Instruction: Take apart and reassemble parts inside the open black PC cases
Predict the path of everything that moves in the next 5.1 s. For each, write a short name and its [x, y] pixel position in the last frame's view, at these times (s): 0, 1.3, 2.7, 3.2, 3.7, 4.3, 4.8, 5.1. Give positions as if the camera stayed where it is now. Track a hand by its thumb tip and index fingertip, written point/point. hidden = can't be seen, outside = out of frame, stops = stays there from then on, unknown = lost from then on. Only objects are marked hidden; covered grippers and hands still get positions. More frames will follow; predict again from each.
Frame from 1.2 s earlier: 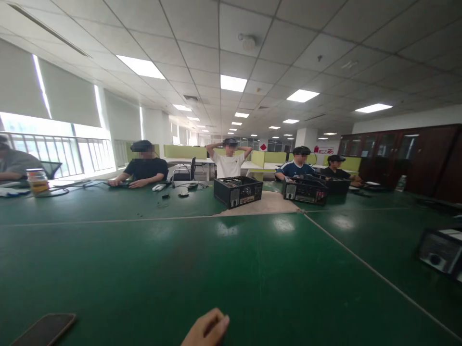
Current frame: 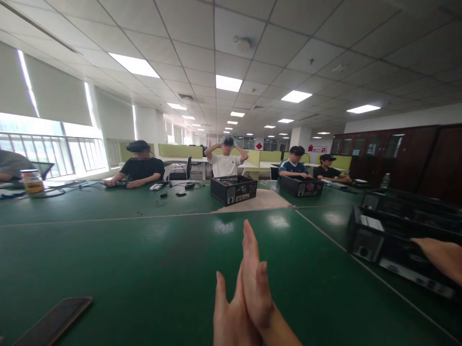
black PC case with silver power supply and red card: [403, 256] [331, 282] [251, 313] [251, 313] [240, 257] [235, 187] stops
teal CPU cooler fan: hidden [319, 277] [319, 277] [245, 319] hidden hidden hidden hidden
left hand: [224, 274]/[248, 256] [327, 317]/[313, 299] unknown
right hand: [259, 265]/[249, 228] [374, 284]/[375, 294] [264, 287]/[259, 280] [274, 304]/[262, 289] unknown

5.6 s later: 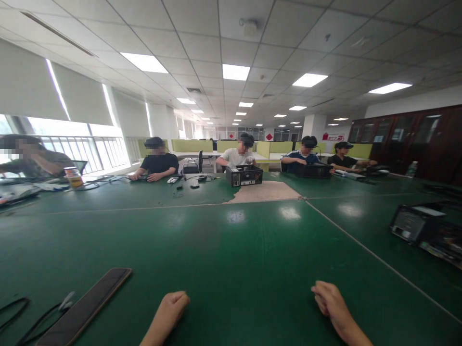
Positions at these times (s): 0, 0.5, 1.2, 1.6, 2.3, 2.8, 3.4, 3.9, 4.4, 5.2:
black PC case with metal drive bay: [429, 235] [429, 235] [429, 235] [429, 235] [367, 262] [365, 260] [346, 285] [267, 279] stops
red graphics card: hidden hidden hidden hidden hidden hidden [352, 283] [352, 283] [318, 246] [287, 214]
square black CPU cooler: hidden hidden hidden hidden hidden hidden [318, 285] [318, 285] [290, 296] [243, 314]
left hand: [193, 295]/[180, 312] [195, 296]/[179, 312] [195, 298]/[180, 314] [195, 298]/[180, 314] [195, 299]/[178, 314] [198, 298]/[179, 314] [195, 277]/[179, 294] [264, 279]/[255, 273] [266, 326]/[269, 297] [252, 327]/[246, 300]
right hand: [310, 287]/[323, 298] [306, 290]/[318, 304] [307, 286]/[313, 300] [357, 275]/[395, 265] [359, 259]/[363, 262] [361, 256]/[364, 270] [324, 303]/[325, 322] unknown

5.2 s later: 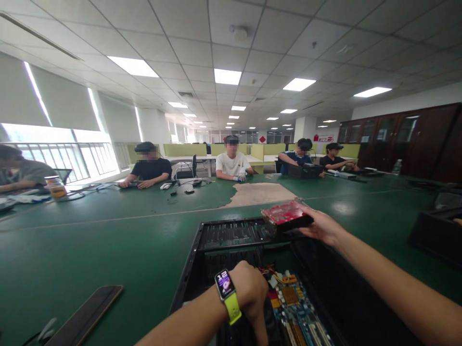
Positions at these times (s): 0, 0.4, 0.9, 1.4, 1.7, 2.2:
square black CPU cooler: [249, 327] [260, 289] [257, 313] [225, 221] [213, 230] [213, 230]
green RAM stick: hidden hidden hidden [291, 294] [260, 302] [257, 275]
left hand: [259, 341]/[252, 311] [248, 246]/[244, 241] [264, 334]/[270, 285] [231, 212]/[219, 214] [268, 283]/[261, 273] [248, 290]/[247, 285]
right hand: [305, 209]/[306, 213] [312, 231]/[313, 229] [282, 332]/[292, 316] [285, 301]/[279, 297] [277, 317]/[268, 304] [266, 279]/[254, 286]

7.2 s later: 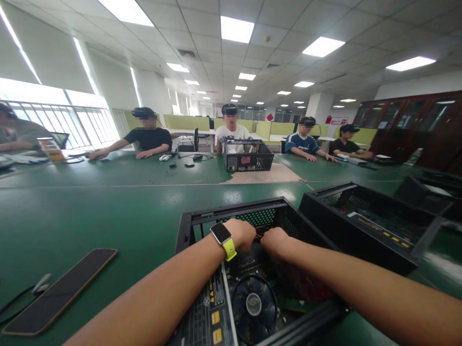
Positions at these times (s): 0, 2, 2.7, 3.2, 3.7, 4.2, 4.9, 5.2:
black PC case with yellow-labelled power supply and red card: [256, 274] [256, 274] [246, 198] [243, 175] [246, 172] stops
black PC case with yellow-labelled power supply: [370, 226] [370, 226] [370, 226] [370, 226] [357, 242] [335, 269] [303, 272] [303, 272]
round black CPU cooler fan: hidden hidden hidden hidden hidden [329, 277] [306, 286] [300, 242]
left hand: [246, 251]/[246, 246] [244, 290]/[253, 283] unknown

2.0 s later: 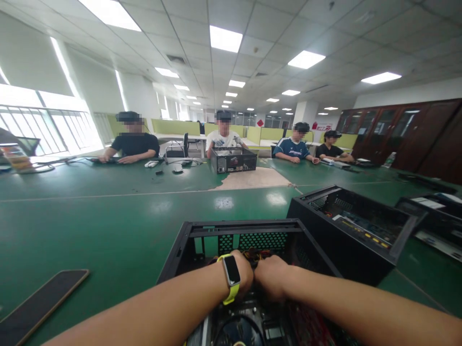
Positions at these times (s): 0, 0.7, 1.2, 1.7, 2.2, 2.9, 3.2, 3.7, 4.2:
black PC case with yellow-labelled power supply and red card: [253, 288] [237, 205] [232, 182] [235, 178] stops
black PC case with yellow-labelled power supply: [352, 233] [352, 233] [352, 233] [340, 249] [318, 278] [289, 283] stops
round black CPU cooler fan: hidden hidden hidden hidden [314, 285] [295, 294] [288, 248] [253, 225] [252, 228]

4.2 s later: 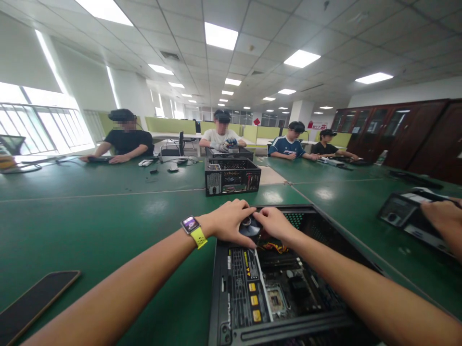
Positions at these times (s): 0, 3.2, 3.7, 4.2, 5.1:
black PC case with yellow-labelled power supply: [285, 281] hidden [226, 169] stops
black PC case with white-labelled power supply: hidden [340, 227] [340, 227] [339, 232] [260, 270]
round black CPU cooler fan: [248, 226] [207, 221] hidden hidden hidden

